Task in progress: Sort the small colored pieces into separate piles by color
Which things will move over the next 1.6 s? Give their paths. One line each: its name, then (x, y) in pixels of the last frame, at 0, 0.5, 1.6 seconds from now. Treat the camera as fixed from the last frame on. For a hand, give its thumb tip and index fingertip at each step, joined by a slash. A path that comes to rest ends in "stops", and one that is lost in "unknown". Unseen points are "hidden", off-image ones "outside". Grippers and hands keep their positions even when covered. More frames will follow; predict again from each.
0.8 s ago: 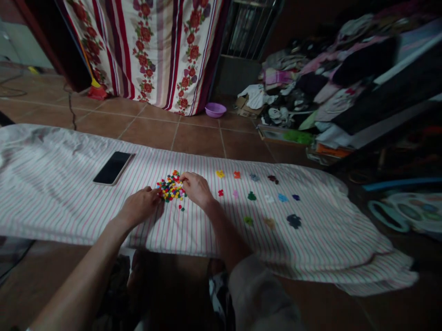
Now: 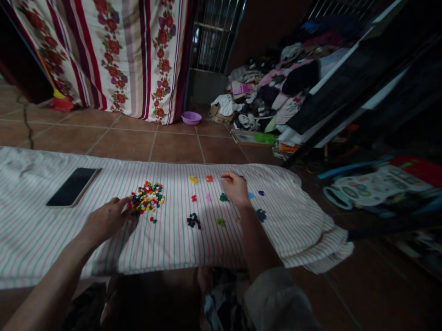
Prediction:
small brown piece: (222, 177) (248, 180) hidden
left hand: (130, 207)/(129, 201) (127, 202)/(127, 197) (185, 223)/(184, 229)
right hand: (224, 180)/(220, 177) (250, 185)/(246, 180) (226, 178)/(222, 174)

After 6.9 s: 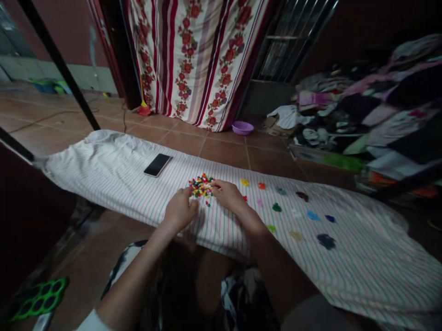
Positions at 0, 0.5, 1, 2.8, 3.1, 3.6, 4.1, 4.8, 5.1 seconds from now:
small dark purple piece: hidden hidden hidden (338, 225) (339, 225) (339, 224) (340, 224) (332, 218) (332, 218)
left hand: (196, 199)/(196, 192) (190, 187)/(189, 182) (192, 190)/(192, 185) (195, 192)/(191, 189) (194, 192)/(191, 189) (193, 193)/(191, 189) (192, 191)/(191, 188) (191, 191)/(194, 188) (191, 190)/(196, 188)
right hand: (215, 189)/(207, 188) (208, 190)/(204, 184) (204, 189)/(200, 187) (337, 227)/(339, 221) (337, 228)/(341, 221) (343, 227)/(351, 222) (350, 225)/(356, 224) (225, 193)/(217, 193) (211, 192)/(205, 191)

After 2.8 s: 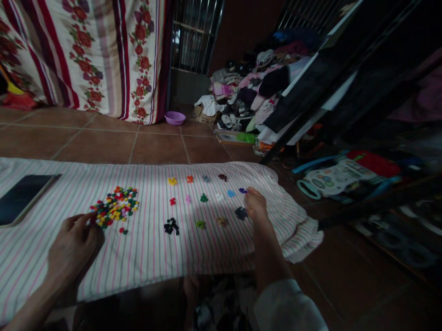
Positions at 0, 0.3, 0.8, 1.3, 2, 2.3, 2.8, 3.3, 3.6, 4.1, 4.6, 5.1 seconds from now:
left hand: (94, 222)/(95, 216) (94, 223)/(94, 216) (92, 223)/(93, 216) (90, 222)/(93, 214) (89, 222)/(99, 213) (89, 220)/(102, 212) (103, 223)/(115, 210) (100, 238)/(112, 222) (92, 237)/(110, 224) (76, 229)/(94, 222) (75, 227)/(91, 218) (75, 223)/(93, 217)
right hand: (245, 194)/(246, 189) (245, 195)/(247, 188) (248, 193)/(251, 187) (251, 191)/(254, 189) (145, 203)/(135, 207) (128, 209)/(119, 210) (129, 209)/(123, 213) (135, 208)/(126, 211) (133, 209)/(124, 213) (141, 206)/(134, 208) (138, 208)/(129, 209) (134, 210)/(127, 211)

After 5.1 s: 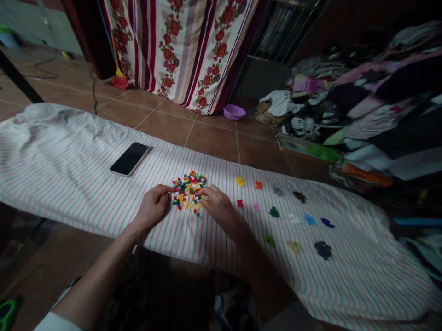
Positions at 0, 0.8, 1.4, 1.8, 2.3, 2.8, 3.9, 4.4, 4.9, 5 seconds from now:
small dark green piece: hidden (200, 194) (207, 192) (235, 189) (282, 209) (277, 210) hidden hidden hidden hidden
small dark green piece: (198, 215) (198, 215) (198, 215) (198, 215) (198, 215) (198, 215) (198, 215) (198, 213) (224, 201) (240, 198)
left hand: (167, 194)/(175, 193) (169, 193)/(178, 191) (174, 192)/(179, 189) (176, 190)/(178, 189) (175, 191)/(177, 189) (174, 191)/(176, 189) (177, 204)/(179, 201) (179, 203)/(182, 202) stops
right hand: (205, 199)/(199, 198) (205, 198)/(201, 198) (213, 198)/(209, 197) (240, 194)/(235, 192) (288, 214)/(281, 213) (284, 214)/(274, 208) (214, 209)/(214, 210) (202, 215)/(201, 217) (230, 207)/(226, 205) (244, 204)/(238, 200)

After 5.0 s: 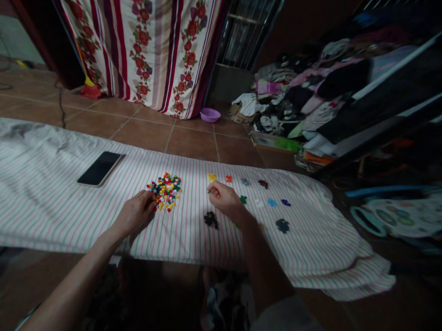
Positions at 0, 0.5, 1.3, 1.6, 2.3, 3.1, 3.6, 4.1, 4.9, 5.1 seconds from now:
small dark green piece: (209, 191) (249, 197) (246, 198) (245, 197) hidden hidden hidden hidden hidden hidden
small dark green piece: hidden hidden hidden hidden hidden hidden hidden (148, 201) (196, 181) (225, 181)
left hand: (155, 202)/(154, 203) (154, 201)/(155, 203) (154, 202)/(155, 203) (154, 201)/(155, 203) (146, 201)/(152, 200) (136, 201)/(141, 200) (135, 202)/(139, 204) (138, 204)/(145, 205) (145, 210)/(146, 207) (148, 210)/(148, 213)
right hand: (213, 196)/(208, 194) (256, 201)/(249, 199) (249, 201)/(244, 199) (251, 199)/(245, 197) (205, 189)/(200, 189) (152, 203)/(148, 202) (152, 202)/(149, 200) (151, 200)/(148, 201) (197, 182)/(195, 181) (231, 182)/(226, 179)

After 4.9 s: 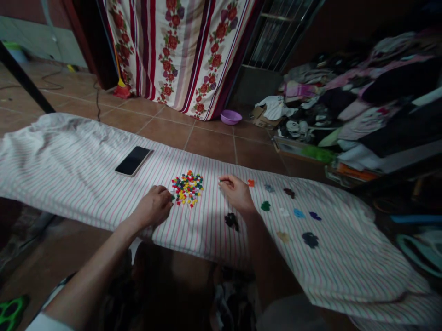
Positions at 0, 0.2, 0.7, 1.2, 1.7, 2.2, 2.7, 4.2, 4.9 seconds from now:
small dark green piece: (220, 181) (249, 184) (271, 205) (269, 204) hidden hidden hidden hidden hidden
small brown piece: hidden hidden hidden hidden hidden hidden hidden (202, 187) (295, 197)
right hand: (222, 182)/(218, 181) (256, 186)/(250, 182) (277, 211)/(270, 206) (275, 210)/(267, 204) (235, 191)/(230, 189) (182, 200)/(177, 201) (179, 197)/(175, 199) (204, 191)/(198, 190) (295, 202)/(293, 198)

